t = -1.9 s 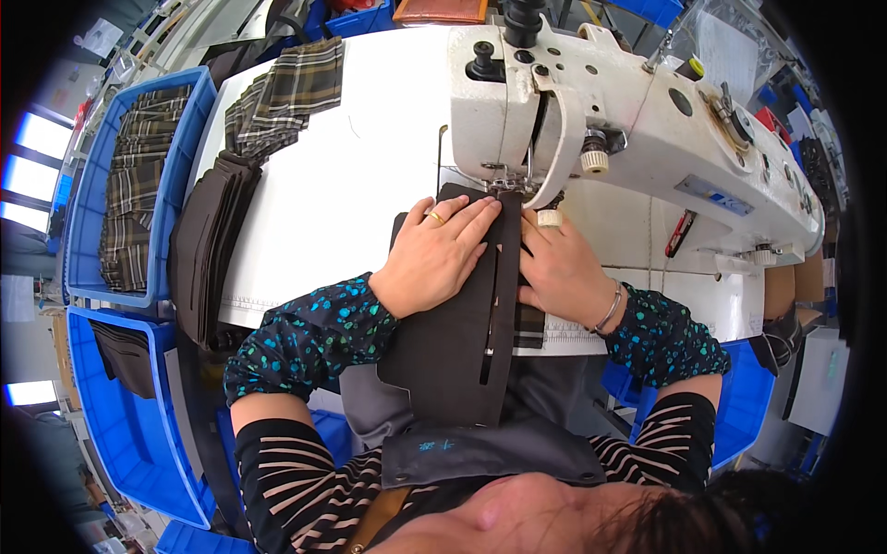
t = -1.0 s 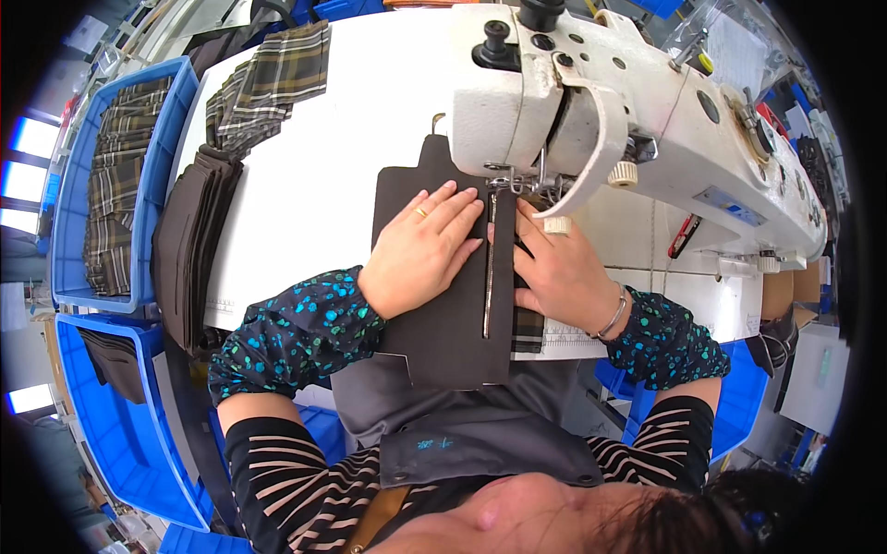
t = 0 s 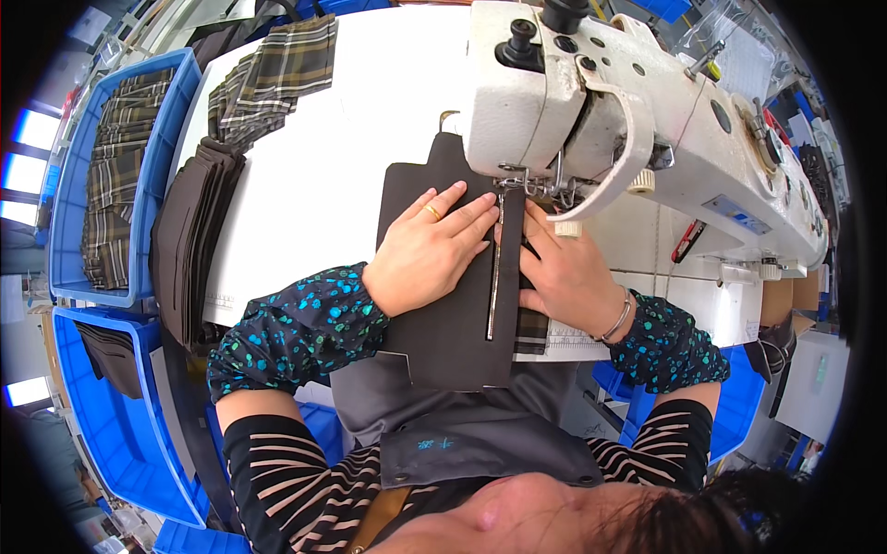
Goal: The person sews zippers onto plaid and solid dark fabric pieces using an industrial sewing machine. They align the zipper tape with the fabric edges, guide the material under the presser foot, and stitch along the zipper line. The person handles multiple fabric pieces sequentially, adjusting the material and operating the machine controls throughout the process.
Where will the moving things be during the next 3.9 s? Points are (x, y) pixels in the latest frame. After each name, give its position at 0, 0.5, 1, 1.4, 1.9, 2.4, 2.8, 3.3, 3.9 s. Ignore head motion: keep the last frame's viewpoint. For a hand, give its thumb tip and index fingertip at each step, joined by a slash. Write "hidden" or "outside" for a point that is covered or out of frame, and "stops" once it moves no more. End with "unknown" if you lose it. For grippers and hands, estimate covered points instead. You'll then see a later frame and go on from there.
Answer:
right hand: (511, 297)/(501, 239) (509, 294)/(504, 243) (505, 277)/(514, 221) (504, 283)/(513, 221) (503, 281)/(512, 224) (507, 281)/(514, 220) (503, 284)/(513, 220) (500, 284)/(511, 219) (501, 271)/(512, 212)

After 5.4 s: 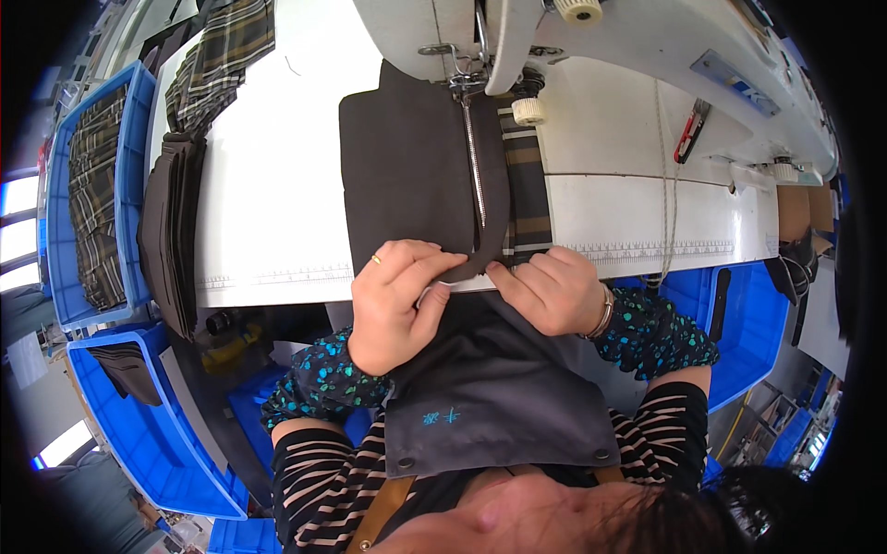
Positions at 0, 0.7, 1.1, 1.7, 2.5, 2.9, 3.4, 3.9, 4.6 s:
left hand: (439, 284)/(458, 257) (455, 299)/(486, 265) (458, 300)/(485, 265) (496, 306)/(488, 268) (462, 212)/(458, 123) (464, 214)/(457, 127) (472, 214)/(463, 128) (476, 210)/(468, 125) (481, 207)/(470, 126)
right hand: (511, 288)/(498, 267) (502, 297)/(528, 299) (497, 300)/(525, 302) (506, 242)/(493, 172) (498, 248)/(479, 153) (501, 251)/(479, 152) (515, 251)/(482, 148) (517, 246)/(496, 146) unknown

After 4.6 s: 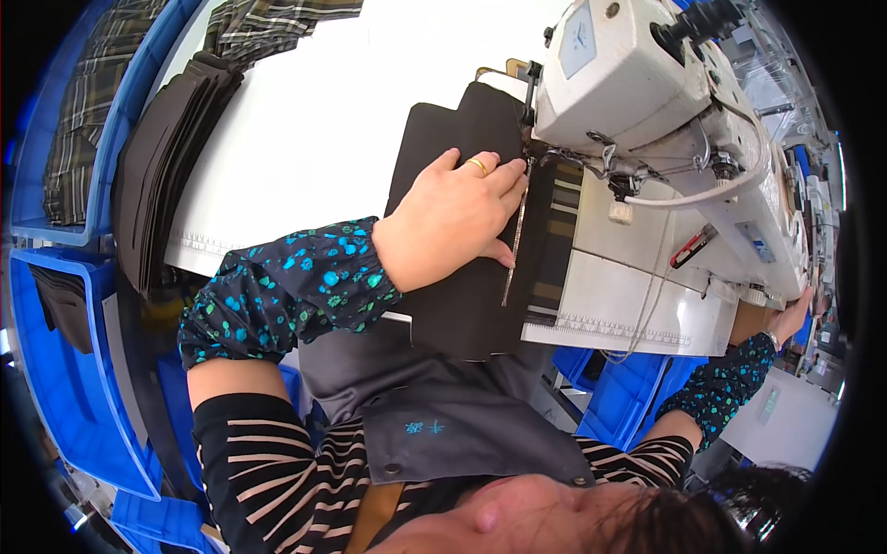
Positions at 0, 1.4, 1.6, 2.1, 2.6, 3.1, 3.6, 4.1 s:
right hand: (808, 290)/(801, 281) (789, 303)/(787, 287) (784, 314)/(784, 307) (514, 234)/(530, 180) (512, 238)/(530, 194) (612, 168)/(609, 154) (513, 259)/(523, 200) (514, 253)/(524, 193)

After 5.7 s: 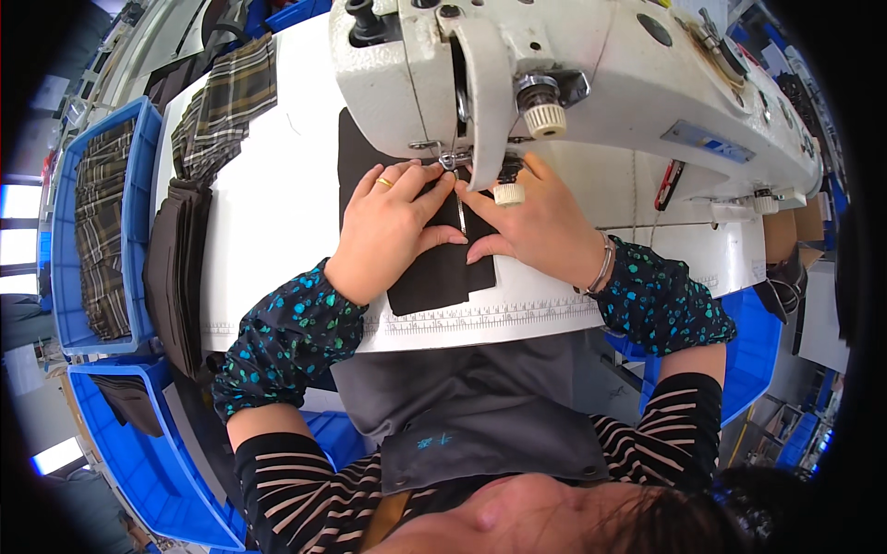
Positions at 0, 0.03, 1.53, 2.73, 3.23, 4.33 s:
dark fabric panel with zipper and plaid lining: (424, 180) (424, 180) (423, 181) (417, 161) (414, 160) (418, 166)
left hand: (456, 241)/(446, 178) (457, 241)/(446, 179) (443, 241)/(450, 203) (442, 222)/(449, 189) (423, 261)/(450, 210) (426, 263)/(456, 227)
right hand: (477, 262)/(482, 206) (477, 261)/(484, 208) (482, 244)/(470, 217) (468, 247)/(472, 203) (488, 245)/(510, 239) (502, 258)/(504, 253)

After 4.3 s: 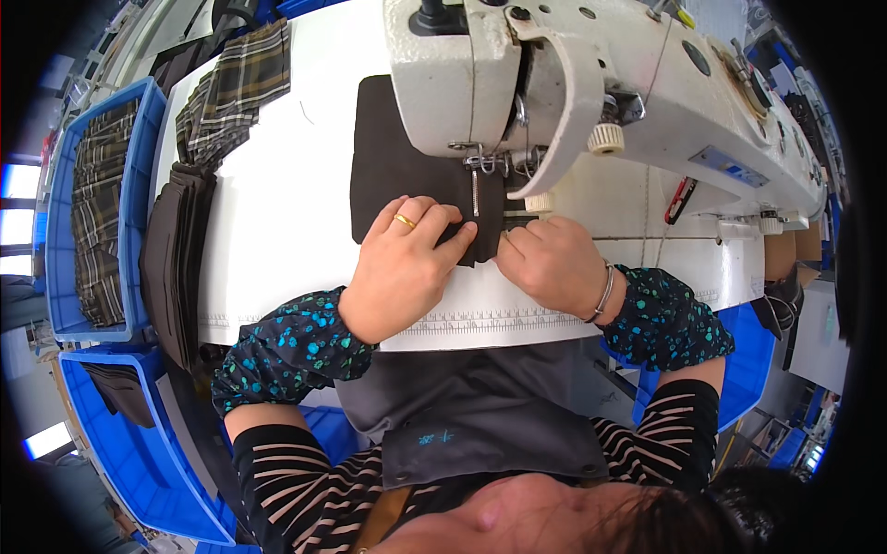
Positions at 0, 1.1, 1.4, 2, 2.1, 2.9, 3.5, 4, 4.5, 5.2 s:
dark fabric panel with zipper and plaid lining: (432, 163) (432, 165) (433, 165) (431, 140) (431, 140) (425, 144) (429, 135) (425, 130) stops
left hand: (435, 262)/(468, 227) (454, 275)/(475, 223) (460, 274)/(476, 221) (470, 236)/(470, 184) (468, 236)/(470, 187) (455, 209)/(469, 177) (461, 210)/(469, 178) (462, 207)/(469, 179) (462, 215)/(464, 180) (463, 207)/(464, 178)
right hand: (512, 260)/(513, 255) (510, 251)/(513, 237) (500, 253)/(488, 221) (494, 218)/(498, 206) (499, 208)/(502, 206) (502, 213)/(508, 202) (502, 211)/(515, 201) unknown

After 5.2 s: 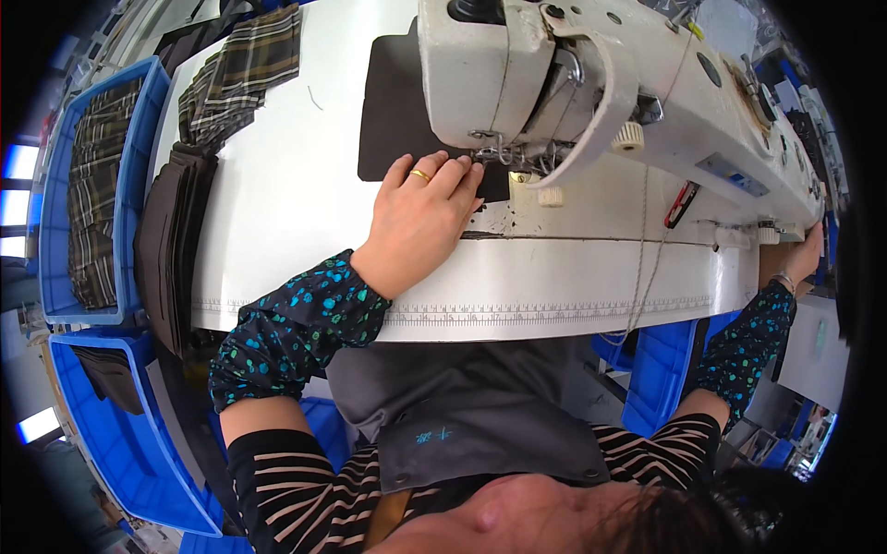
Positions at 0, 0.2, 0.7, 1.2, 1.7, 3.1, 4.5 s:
dark fabric panel with zipper and plaid lining: (432, 125) (429, 128) (466, 146) (546, 171) (548, 169) (517, 165) (512, 156)
left hand: (470, 201)/(472, 172) (463, 200)/(470, 169) (528, 234)/(517, 179) (479, 236)/(486, 209) (500, 197)/(521, 158) (442, 234)/(447, 211) (420, 141)/(425, 132)
right hand: (814, 222)/(812, 219) (798, 227)/(797, 216) (816, 244)/(805, 225) (799, 233)/(796, 223) (801, 234)/(796, 219) (524, 196)/(531, 180) (518, 192)/(509, 170)

